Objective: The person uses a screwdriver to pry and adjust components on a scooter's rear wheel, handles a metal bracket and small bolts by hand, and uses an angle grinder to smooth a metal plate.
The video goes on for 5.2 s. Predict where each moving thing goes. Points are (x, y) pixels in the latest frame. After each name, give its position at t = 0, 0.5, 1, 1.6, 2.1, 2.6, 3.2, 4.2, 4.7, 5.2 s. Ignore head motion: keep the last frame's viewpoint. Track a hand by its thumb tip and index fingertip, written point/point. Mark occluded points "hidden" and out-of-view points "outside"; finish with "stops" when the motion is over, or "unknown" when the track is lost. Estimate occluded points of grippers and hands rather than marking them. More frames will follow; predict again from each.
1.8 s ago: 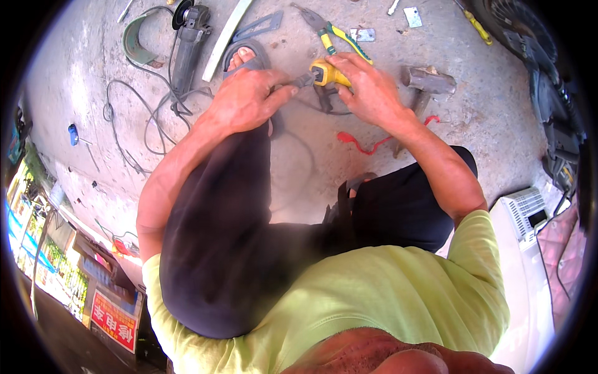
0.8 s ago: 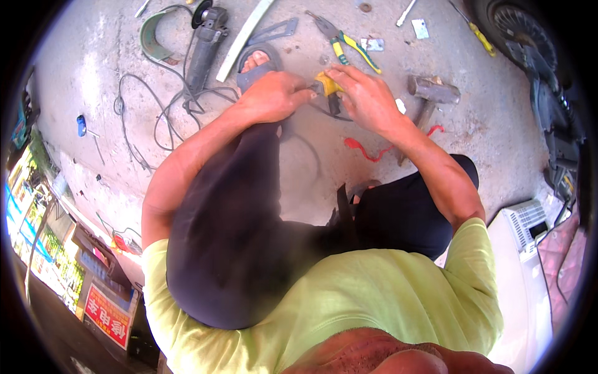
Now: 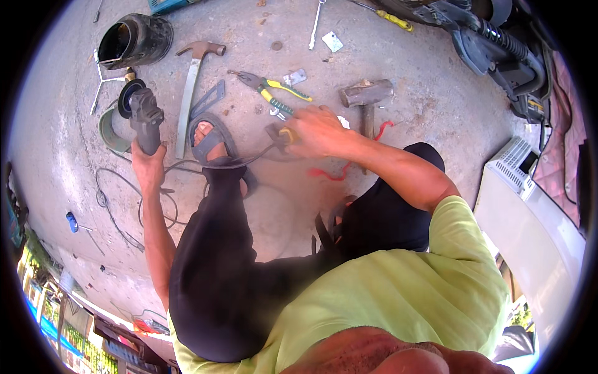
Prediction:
grey angle grinder: (146, 117) (118, 119) (162, 118) (149, 145) (161, 128) (180, 125) (202, 114) (259, 105) (256, 105) (254, 105)
yellow extension socket: (290, 137) (309, 136) stops
small shiny metal plate: (333, 42) (333, 42) (333, 42) (333, 42) (333, 42) (331, 40) (326, 56) (317, 73) stops
left hand: (162, 143)/(142, 135) (144, 165)/(138, 77) (161, 127)/(166, 88) (124, 139)/(142, 99) (134, 133)/(158, 92) (168, 123)/(187, 96) (226, 124)/(219, 109) (267, 126)/(246, 102) (264, 129)/(242, 104) (264, 127)/(238, 102)
right hand: (296, 150)/(288, 124) (196, 172)/(192, 116) (242, 157)/(234, 130) (230, 149)/(217, 148) (223, 170)/(218, 161) (330, 51)/(343, 41) (332, 55)/(331, 49) (321, 72)/(327, 77) (313, 71)/(319, 75) (319, 71)/(327, 76)

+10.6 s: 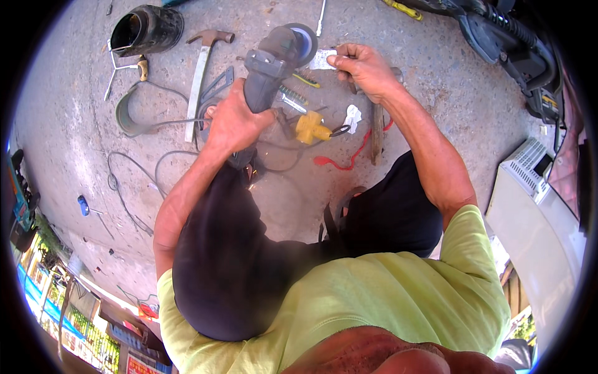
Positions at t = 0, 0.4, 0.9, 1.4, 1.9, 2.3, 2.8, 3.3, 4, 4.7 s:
grey angle grinder: (262, 86) (259, 88) (261, 87) (261, 89) (245, 87) (243, 89) (241, 82) (241, 84) (247, 83) (235, 96)
small shiny metal plate: (322, 60) (324, 58) (324, 58) (322, 60) (324, 57) (343, 67) (356, 60) stops
left hand: (269, 112)/(248, 87) (268, 112)/(246, 89) (270, 112)/(248, 89) (268, 113)/(247, 89) (261, 107)/(240, 87) (255, 87)/(252, 78) (235, 65)/(256, 62) (229, 65)/(254, 68) (229, 60)/(260, 63) (222, 90)/(250, 74)
right hand: (327, 59)/(332, 62) (328, 56)/(332, 60) (328, 58)/(334, 61) (326, 58)/(332, 61) (331, 57)/(335, 60) (329, 72)/(334, 59) (269, 156)/(281, 131) (272, 152)/(284, 124) (273, 140)/(281, 97) (266, 138)/(260, 137)

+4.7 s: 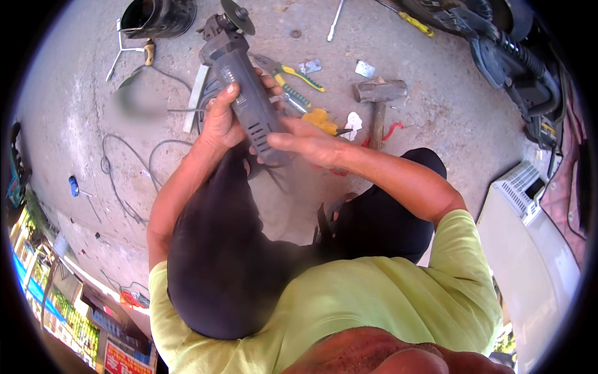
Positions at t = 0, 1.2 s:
grey angle grinder: (243, 92) (143, 160)
small shiny metal plate: (365, 69) (348, 71)
left hand: (231, 84)/(260, 71) (137, 154)/(150, 148)
right hand: (269, 138)/(262, 135) (343, 77)/(348, 68)

